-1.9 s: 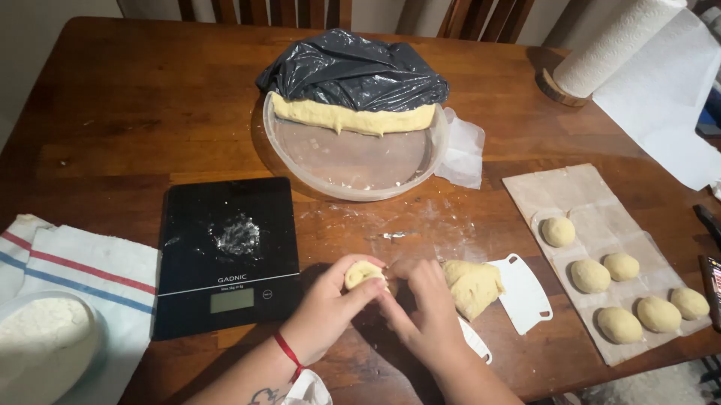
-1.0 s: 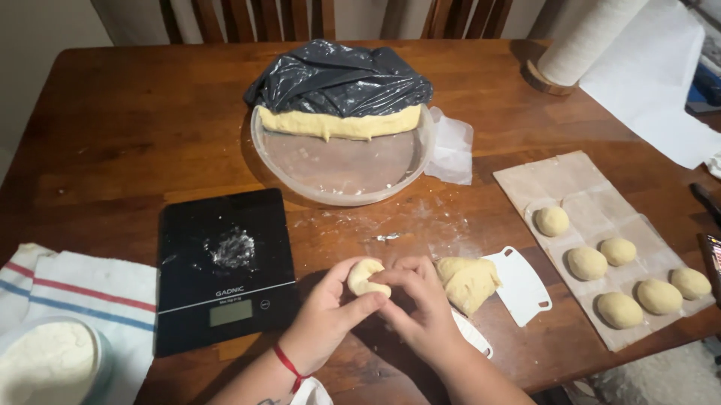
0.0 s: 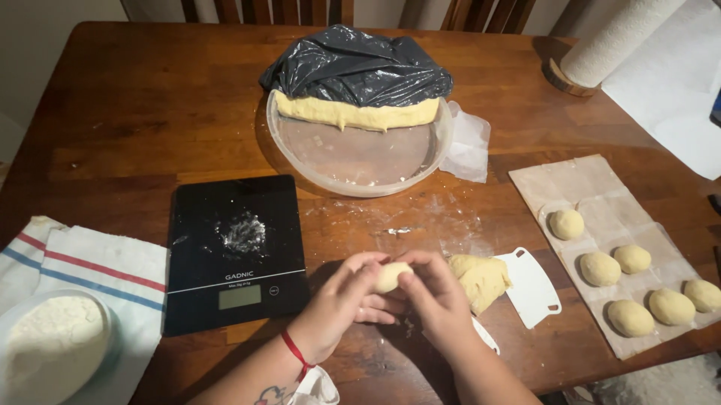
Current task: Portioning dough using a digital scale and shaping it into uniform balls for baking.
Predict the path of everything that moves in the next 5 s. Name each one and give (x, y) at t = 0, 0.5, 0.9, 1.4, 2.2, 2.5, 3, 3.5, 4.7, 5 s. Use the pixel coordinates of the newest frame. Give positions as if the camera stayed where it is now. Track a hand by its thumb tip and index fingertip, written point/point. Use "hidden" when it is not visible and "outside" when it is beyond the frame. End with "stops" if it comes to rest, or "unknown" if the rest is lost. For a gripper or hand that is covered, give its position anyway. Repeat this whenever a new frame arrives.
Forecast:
dough ball: (391, 277) (376, 269) (371, 279) (374, 288) (371, 282) (375, 279) (373, 287) (371, 287) (372, 289) (385, 293)
left hand: (374, 267)/(386, 259) (390, 286)/(384, 258) (374, 265)/(386, 263) (369, 261)/(384, 256) (379, 274)/(387, 265) (366, 259)/(387, 264) (370, 260)/(389, 266) (373, 261)/(391, 266) (374, 284)/(385, 241) (379, 312)/(393, 250)
right hand: (403, 277)/(400, 265) (388, 289)/(388, 277) (377, 302)/(380, 281) (380, 301)/(375, 274) (375, 310)/(394, 275) (384, 297)/(386, 277) (385, 300)/(384, 282) (382, 299)/(387, 283) (386, 293)/(359, 285) (405, 299)/(384, 281)

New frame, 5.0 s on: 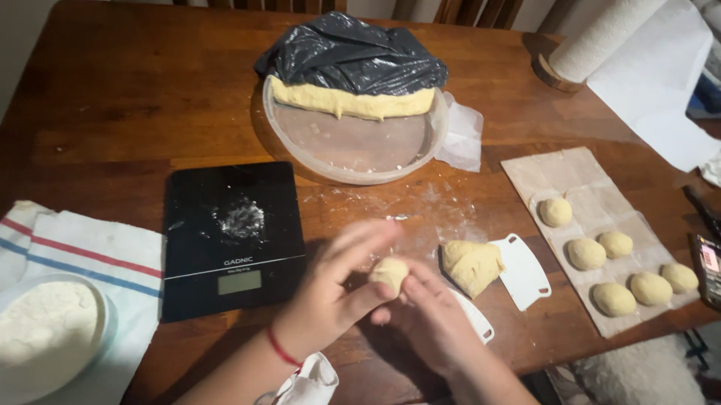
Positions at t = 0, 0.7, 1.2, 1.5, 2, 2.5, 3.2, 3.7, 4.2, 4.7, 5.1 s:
dough ball: (389, 276) (402, 245) (394, 265) (389, 278) hidden hidden (403, 297) (399, 298) (393, 279) (398, 288) (402, 296)
left hand: (388, 291)/(398, 233) (324, 349)/(336, 322) (331, 343)/(335, 327) (336, 343)/(338, 333) (332, 340)/(333, 333) (336, 345)/(337, 338) (333, 341)/(335, 336) (333, 342)/(336, 337) (333, 340)/(336, 333) (332, 340)/(334, 338) (336, 345)/(333, 340)
right hand: (407, 282)/(384, 266) (398, 253)/(402, 221) (369, 244)/(368, 213) (393, 295)/(380, 253) (339, 289)/(338, 246) (372, 323)/(348, 297) (423, 322)/(409, 281) (402, 304)/(395, 289) (384, 281)/(381, 246) (369, 306)/(363, 261) (353, 354)/(335, 314)

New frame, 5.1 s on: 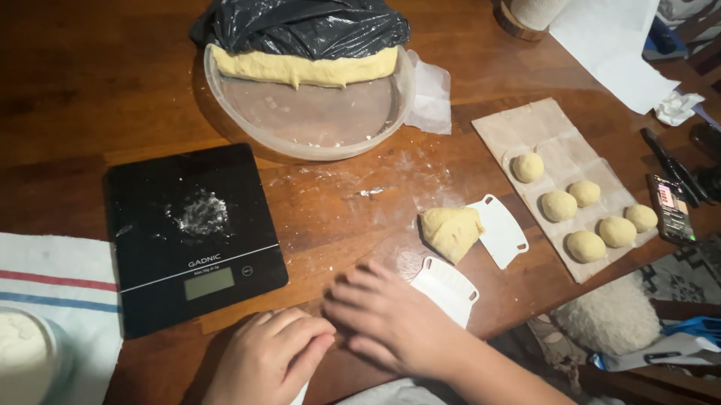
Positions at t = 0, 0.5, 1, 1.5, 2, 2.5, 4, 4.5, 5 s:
dough ball: (391, 278) (397, 288) (374, 270) (381, 275) (388, 280) (394, 285) (371, 278) hidden hidden
left hand: (329, 339)/(325, 333) (330, 339)/(330, 336) (326, 336)/(326, 334) (328, 334)/(328, 333) (332, 337)/(332, 331) (332, 337)/(332, 334) (336, 333)/(332, 335) (425, 313)/(412, 253) (402, 327)/(404, 276)
right hand: (349, 348)/(324, 307) (420, 309)/(410, 264) (360, 280)/(357, 239) (330, 307)/(323, 281) (350, 338)/(328, 298) (403, 310)/(391, 268) (435, 291)/(424, 250) (481, 297)/(475, 276) (490, 282)/(488, 265)

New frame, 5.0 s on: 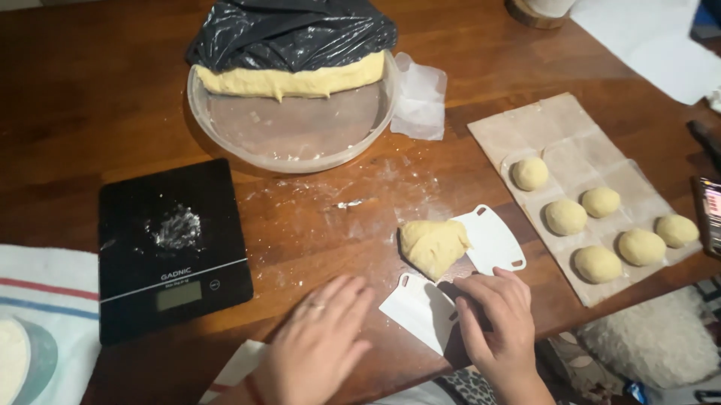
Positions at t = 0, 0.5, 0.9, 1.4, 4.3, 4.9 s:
dough ball: hidden hidden (352, 257) (356, 255) (583, 156) (575, 157)
left hand: (368, 344)/(369, 291) (349, 302)/(361, 273) (378, 261)/(357, 228) (382, 262)/(373, 232) (276, 255)/(285, 236) (320, 352)/(331, 320)
right hand: (461, 301)/(459, 283) (456, 303)/(454, 284) (457, 303)/(455, 283) (457, 302)/(454, 284) (580, 170)/(590, 136) (428, 331)/(441, 293)

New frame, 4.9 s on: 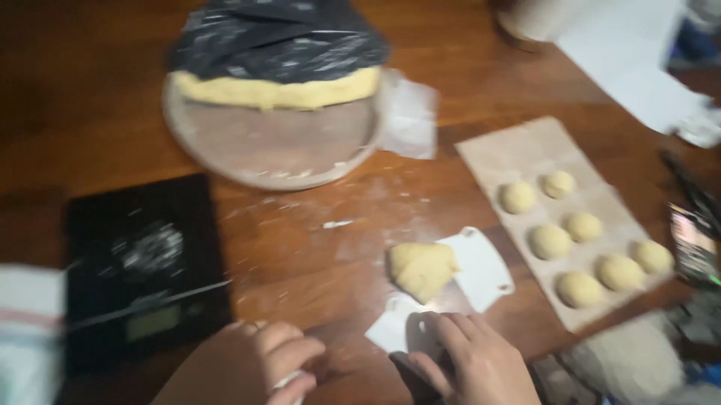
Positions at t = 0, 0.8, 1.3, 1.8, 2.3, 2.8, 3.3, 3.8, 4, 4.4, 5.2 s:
white plastic dough scraper: (398, 325) (434, 318) (482, 293) (439, 244) (412, 259) (486, 196) (355, 253) (413, 252) (355, 263) (380, 271) (425, 287)
large chunk of dough: (422, 269) (422, 269) (422, 269) (422, 269) (381, 277) (345, 303) (340, 310) (330, 271) (320, 282) (324, 288) (117, 244)
left hand: (307, 382)/(318, 346) outside/(268, 399) (217, 340)/(199, 305) (227, 338)/(216, 300) (274, 350)/(275, 316) (323, 344)/(327, 312) (321, 335)/(341, 282) (339, 292)/(328, 267) (322, 302)/(309, 279) (326, 306)/(313, 269) (218, 253)/(209, 251)
right hand: (416, 356)/(429, 317) (435, 316)/(439, 293) (483, 311)/(494, 271) (449, 267)/(452, 224) (402, 284)/(410, 240) (486, 203)/(497, 168) (364, 259)/(359, 219) (415, 270)/(427, 223) (363, 276)/(354, 240) (342, 279)/(312, 248) (418, 306)/(425, 259)

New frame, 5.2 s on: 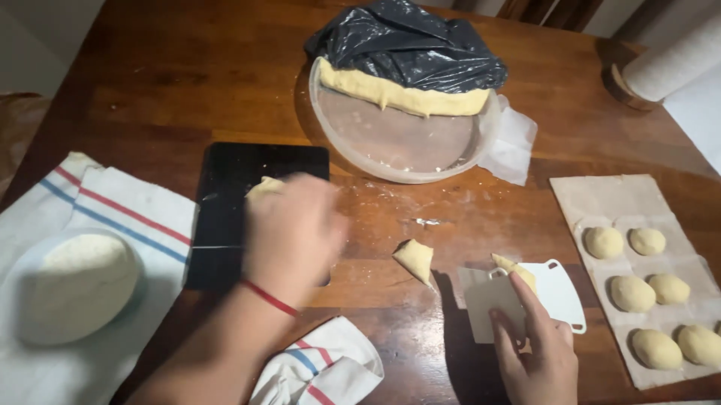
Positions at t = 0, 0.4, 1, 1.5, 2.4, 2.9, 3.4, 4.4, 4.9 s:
white plastic dough scraper: (496, 306) (466, 281) (423, 257) (426, 294) (485, 323) (486, 321) (487, 319) (427, 287) (438, 302)
small dough scrap: hidden hidden hidden (389, 253) (260, 184) stops
left hand: (333, 221)/(327, 217) (405, 262)/(401, 261) (390, 274)/(389, 261) (391, 251)/(382, 250) (257, 200)/(273, 192) (249, 182)/(237, 174) (252, 181)/(242, 172) (371, 273)/(369, 257) (393, 286)/(387, 273)
right hand: (494, 320)/(512, 278) (469, 299)/(490, 252) (433, 266)/(441, 231) (431, 307)/(438, 262) (488, 334)/(515, 306) unknown

